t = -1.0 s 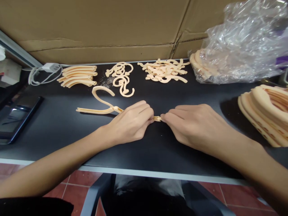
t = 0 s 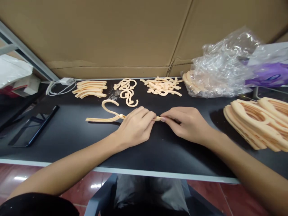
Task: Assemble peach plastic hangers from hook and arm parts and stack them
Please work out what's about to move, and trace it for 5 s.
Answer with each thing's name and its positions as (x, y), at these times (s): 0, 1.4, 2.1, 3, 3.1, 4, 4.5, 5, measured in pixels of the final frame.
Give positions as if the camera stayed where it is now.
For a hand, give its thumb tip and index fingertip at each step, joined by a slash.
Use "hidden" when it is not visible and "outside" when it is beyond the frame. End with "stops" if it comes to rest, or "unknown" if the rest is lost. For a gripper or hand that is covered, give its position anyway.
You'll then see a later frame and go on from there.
peach folding hanger: (122, 116) (123, 78) (150, 105) (150, 106) (150, 106) (145, 117) (140, 116) (120, 122)
peach notched hanger end piece: hidden (156, 122) (133, 177) (108, 138) (106, 132) (98, 109) (81, 130) (83, 122)
peach notched hanger end piece: hidden hidden hidden hidden hidden (167, 95) (168, 95) (167, 109)
left hand: (154, 120)/(154, 122) (144, 98)/(139, 116) (158, 123)/(135, 129) (141, 125)/(131, 128) (141, 122)/(134, 125) (140, 118)/(138, 117) (133, 118)/(141, 118) (157, 130)/(159, 124)
right hand: (165, 117)/(161, 120) (161, 122)/(156, 122) (174, 105)/(167, 99) (166, 112)/(163, 113) (164, 114)/(161, 113) (174, 99)/(172, 99) (177, 99)/(177, 100) (173, 107)/(169, 108)

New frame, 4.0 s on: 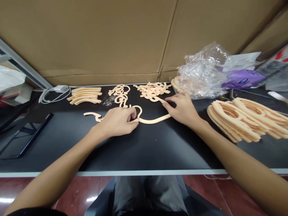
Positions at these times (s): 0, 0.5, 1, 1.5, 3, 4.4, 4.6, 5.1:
peach folding hanger: (139, 120) (134, 120) (116, 126) (118, 126) (118, 120) stops
peach notched hanger end piece: (94, 115) (78, 136) (80, 128) (80, 126) (79, 118) (77, 119) (78, 118) (76, 121)
peach notched hanger end piece: (158, 99) (159, 99) (159, 112) (159, 112) (163, 110) (159, 127) (159, 127) (155, 127)
left hand: (135, 121)/(132, 120) (128, 122)/(135, 121) (151, 131)/(152, 126) (154, 132)/(153, 127) (147, 128)/(145, 130) stops
right hand: (164, 102)/(163, 102) (167, 103)/(167, 103) (164, 110)/(161, 111) (156, 113)/(153, 113) (158, 112)/(157, 110) (158, 126)/(161, 132) (158, 125)/(160, 131) (160, 125)/(163, 131)

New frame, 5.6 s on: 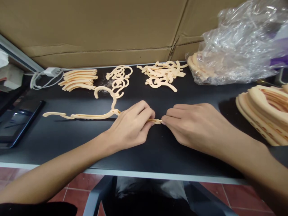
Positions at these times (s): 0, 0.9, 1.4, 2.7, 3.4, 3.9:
peach folding hanger: (114, 112) (122, 80) (125, 70) (111, 71) (116, 70) (132, 79)
peach notched hanger end piece: (58, 114) (71, 109) (58, 101) (51, 104) (58, 102) (58, 82)
peach notched hanger end piece: (161, 122) (179, 94) (182, 92) (183, 78) (188, 63) (151, 94)
left hand: (152, 120)/(152, 121) (157, 121)/(155, 123) (137, 82)/(138, 85) (122, 75)/(123, 73) (126, 78)/(127, 76) (141, 87)/(141, 84)
right hand: (171, 121)/(174, 130) (179, 94)/(179, 102) (182, 91)/(181, 100) (169, 95)/(170, 84) (171, 94)/(177, 70) (164, 106)/(152, 96)

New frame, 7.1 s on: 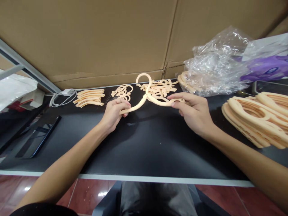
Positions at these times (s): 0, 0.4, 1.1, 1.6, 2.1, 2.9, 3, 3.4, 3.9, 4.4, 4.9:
peach folding hanger: (147, 95) (147, 93) (151, 89) (141, 101) (143, 109) (142, 109) (142, 109) (142, 109) (142, 109) (149, 116) (152, 117)
left hand: (130, 108)/(130, 107) (127, 106)/(128, 103) (123, 96)/(122, 95) (128, 99)/(130, 97) (133, 105)/(134, 100) (133, 101)/(129, 98) (133, 101)/(129, 99) (134, 101)/(129, 100) (134, 101)/(129, 99) (142, 108)/(142, 102) (146, 113)/(148, 106)
right hand: (172, 104)/(167, 99) (172, 103)/(167, 99) (170, 107)/(167, 107) (164, 112)/(160, 108) (166, 107)/(168, 96) (164, 110)/(165, 100) (164, 110)/(165, 100) (164, 110)/(164, 101) (164, 110)/(163, 101) (163, 110)/(164, 98) (162, 112)/(163, 99)

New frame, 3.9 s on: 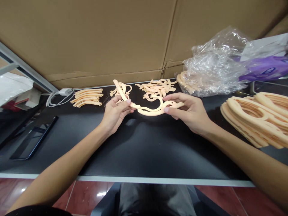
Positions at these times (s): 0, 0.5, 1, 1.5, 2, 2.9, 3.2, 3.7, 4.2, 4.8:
peach folding hanger: (141, 109) (148, 116) (151, 118) (151, 119) (151, 119) (149, 120) (148, 124) (145, 128) (141, 130) (175, 132)
left hand: (133, 101)/(128, 99) (141, 108)/(141, 102) (145, 113)/(147, 106) (147, 116)/(149, 108) (147, 117)/(149, 109) (144, 116)/(148, 110) (143, 119)/(149, 114) (143, 121)/(144, 120) (144, 124)/(144, 123) (142, 111)/(145, 113)
right hand: (163, 110)/(163, 101) (162, 111)/(163, 97) (161, 112)/(162, 99) (160, 113)/(161, 100) (160, 113)/(161, 100) (161, 123)/(154, 98) (160, 131)/(150, 108) (156, 137)/(148, 112) (152, 141)/(145, 116) (182, 144)/(186, 119)

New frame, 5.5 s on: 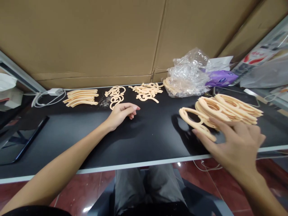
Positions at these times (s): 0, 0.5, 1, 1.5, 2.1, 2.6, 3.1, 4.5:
peach folding hanger: (197, 123) (188, 120) (186, 113) (191, 118) stops
peach hanger hook: (114, 104) (114, 104) (114, 104) (117, 106) (130, 100) (129, 101) (124, 105) (131, 125)
peach curved hanger arm: hidden hidden hidden (81, 104) (81, 104) (81, 104) (74, 104) (130, 116)
left hand: (137, 108)/(140, 110) (138, 111)/(140, 110) (138, 112)/(140, 112) (118, 101)/(120, 100) (129, 115)/(128, 115) (112, 107)/(114, 106) (94, 110)/(99, 107) (131, 118)/(133, 118)
right hand: (198, 130)/(210, 119) (192, 134)/(186, 127) (182, 120)/(181, 115) (142, 105)/(139, 101) (134, 117)/(129, 109) (132, 119)/(130, 107) (134, 117)/(131, 111) (138, 119)/(136, 118)

